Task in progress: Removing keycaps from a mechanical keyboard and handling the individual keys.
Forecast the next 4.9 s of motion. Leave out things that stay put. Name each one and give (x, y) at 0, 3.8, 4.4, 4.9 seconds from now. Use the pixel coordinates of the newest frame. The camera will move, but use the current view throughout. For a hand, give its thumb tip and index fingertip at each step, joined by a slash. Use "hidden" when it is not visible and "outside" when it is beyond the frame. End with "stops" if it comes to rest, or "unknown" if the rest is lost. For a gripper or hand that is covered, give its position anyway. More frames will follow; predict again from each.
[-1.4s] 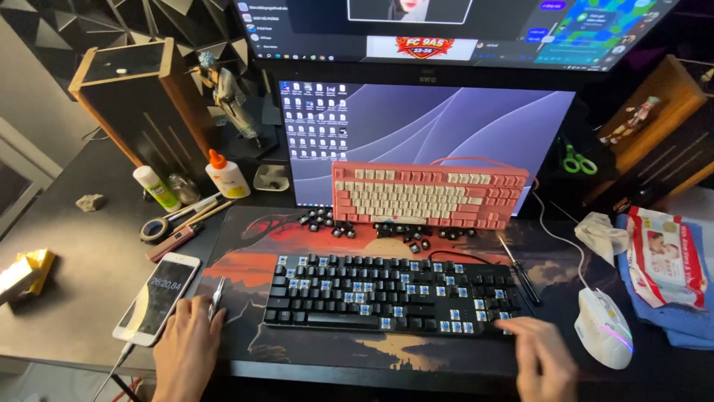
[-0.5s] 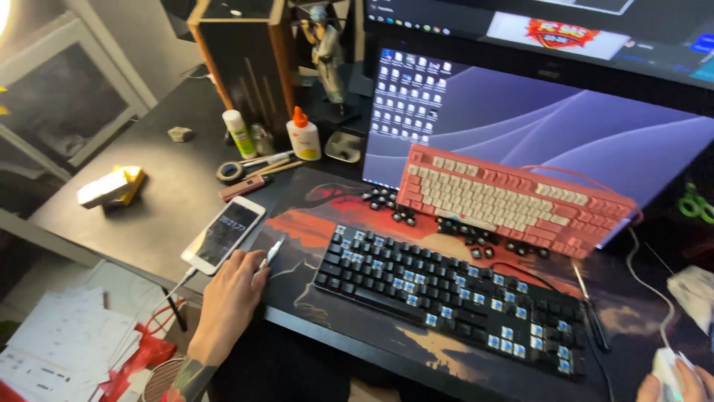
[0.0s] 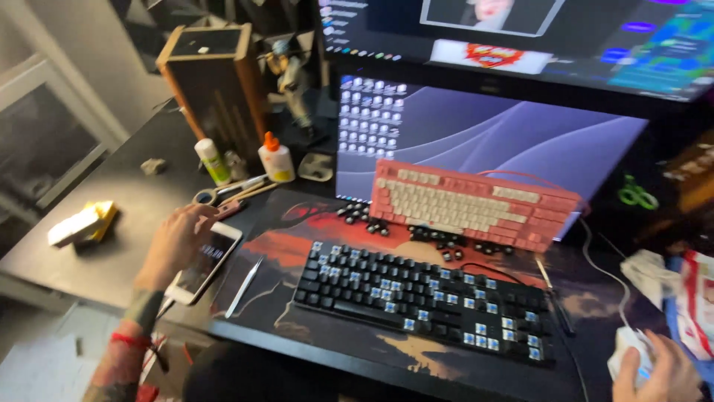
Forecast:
reddish-brown vape pen: (226, 209) hidden (181, 231) (184, 241)

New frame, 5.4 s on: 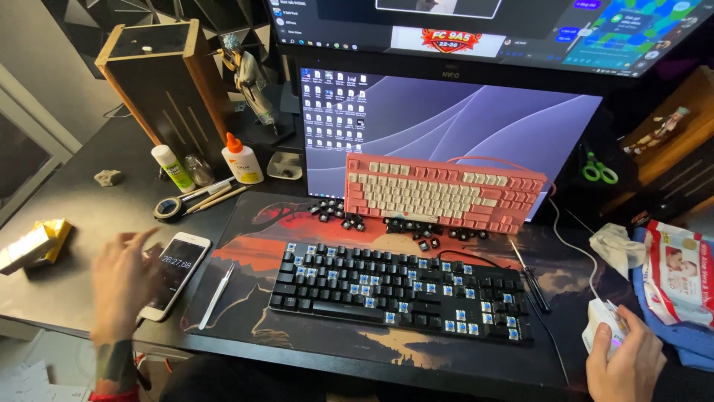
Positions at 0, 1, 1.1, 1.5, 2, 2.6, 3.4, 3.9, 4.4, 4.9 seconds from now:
reddish-brown vape pen: (147, 255) (126, 270) stops
black keycap: hidden hidden hidden hidden hidden (349, 229) (359, 246) (350, 252) (329, 254) (298, 259)
left hand: (164, 251)/(157, 228) (298, 240)/(301, 223) (298, 242)/(302, 225) (297, 243)/(298, 234) (312, 233)/(308, 227) (341, 231)/(347, 227) (356, 251)/(359, 246) (346, 250)/(349, 254) (305, 225)/(308, 223) (291, 269)/(289, 257)
right hand: (606, 327)/(623, 311) (607, 320)/(624, 309) (606, 320)/(624, 309) (607, 321)/(624, 309) (605, 314)/(616, 302) (481, 297)/(472, 279) (360, 255)/(355, 237) (354, 259)/(352, 246) (331, 261)/(327, 247) (306, 269)/(307, 266)

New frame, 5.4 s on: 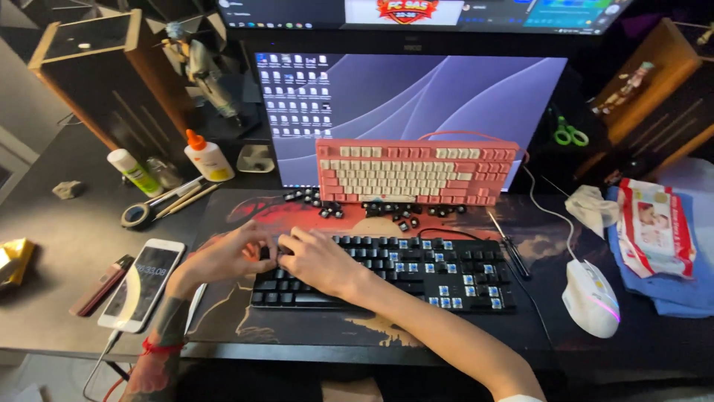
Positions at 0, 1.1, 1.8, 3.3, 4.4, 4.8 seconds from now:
black keycap: hidden hidden (322, 211) (298, 223) (346, 254) (339, 256)
left hand: (272, 267)/(273, 254) (278, 256)/(275, 246) (280, 235)/(272, 239) (297, 228)/(289, 222) (323, 255)/(317, 257) (326, 255)/(325, 249)
right hand: (278, 263)/(291, 263) (322, 217)/(306, 214) (328, 223)/(323, 215) (301, 231)/(289, 219) (352, 258)/(344, 250) (348, 261)/(341, 248)

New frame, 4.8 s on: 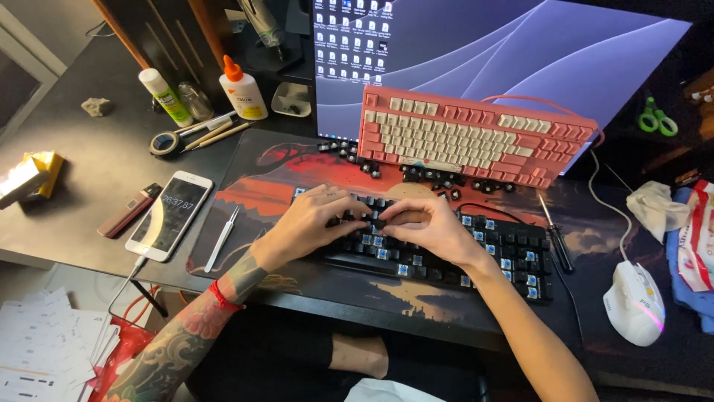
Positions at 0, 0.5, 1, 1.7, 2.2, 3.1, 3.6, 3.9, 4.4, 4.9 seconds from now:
black keycap: (377, 224) (372, 234) (368, 235) (368, 240) (367, 239) hidden hidden hidden hidden hidden
black keycap: hidden hidden hidden hidden hidden (439, 189) (447, 171) (460, 169) (452, 165) (455, 170)
left hand: (365, 222)/(365, 215) (361, 216)/(357, 214) (365, 234)/(358, 232) (363, 238)/(354, 238) (364, 241)/(354, 241) (366, 238)/(359, 234) stops
right hand: (386, 231)/(380, 216) (380, 240)/(376, 229) (373, 238)/(371, 235) (372, 240)/(383, 246) (367, 248)/(377, 250) (441, 196)/(440, 183) (446, 181)/(442, 159) (450, 172)/(457, 159) (450, 169)/(459, 143) (454, 171)/(449, 158)

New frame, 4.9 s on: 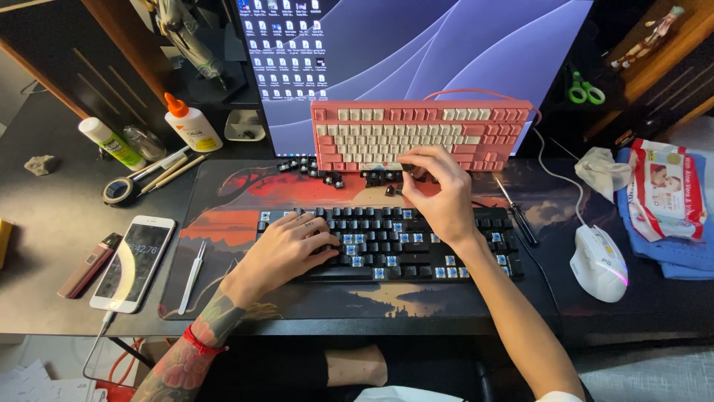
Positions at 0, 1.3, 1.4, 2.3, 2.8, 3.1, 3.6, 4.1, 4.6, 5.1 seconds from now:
black keycap: (407, 168) (362, 235) (361, 238) (409, 235) (429, 206) (441, 199) (403, 227) hidden hidden hidden
left hand: (337, 247)/(332, 245) (321, 228)/(308, 238) (321, 229)/(308, 239) (321, 230)/(307, 241) (322, 230)/(308, 240) (322, 229)/(308, 240) (325, 230)/(308, 241) (368, 248)/(367, 244) (360, 236)/(368, 234) (367, 224)/(370, 230)
right hand: (406, 169)/(399, 157) (369, 244)/(361, 232) (366, 247)/(359, 235) (411, 239)/(408, 237) (429, 210)/(427, 201) (438, 204)/(432, 189) (417, 228)/(404, 232) (416, 206)/(408, 204) (397, 237)/(394, 232) (398, 239)/(393, 233)

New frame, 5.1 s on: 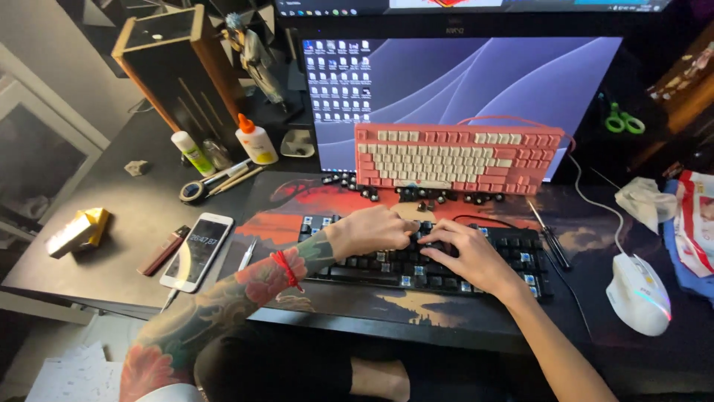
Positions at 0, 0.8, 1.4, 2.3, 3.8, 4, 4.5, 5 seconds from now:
left hand: (399, 233)/(401, 239) (391, 240)/(400, 239) (394, 246)/(402, 243) (400, 239)/(416, 240) (398, 242)/(405, 237) (405, 239)/(411, 238) (404, 237)/(409, 234) (405, 244)/(422, 231)
right hand: (427, 247)/(422, 242) (430, 246)/(428, 245) (427, 248)/(424, 245) (427, 254)/(420, 243) (425, 248)/(421, 242) (436, 222)/(436, 213) (445, 227)/(431, 216) (442, 234)/(431, 231)

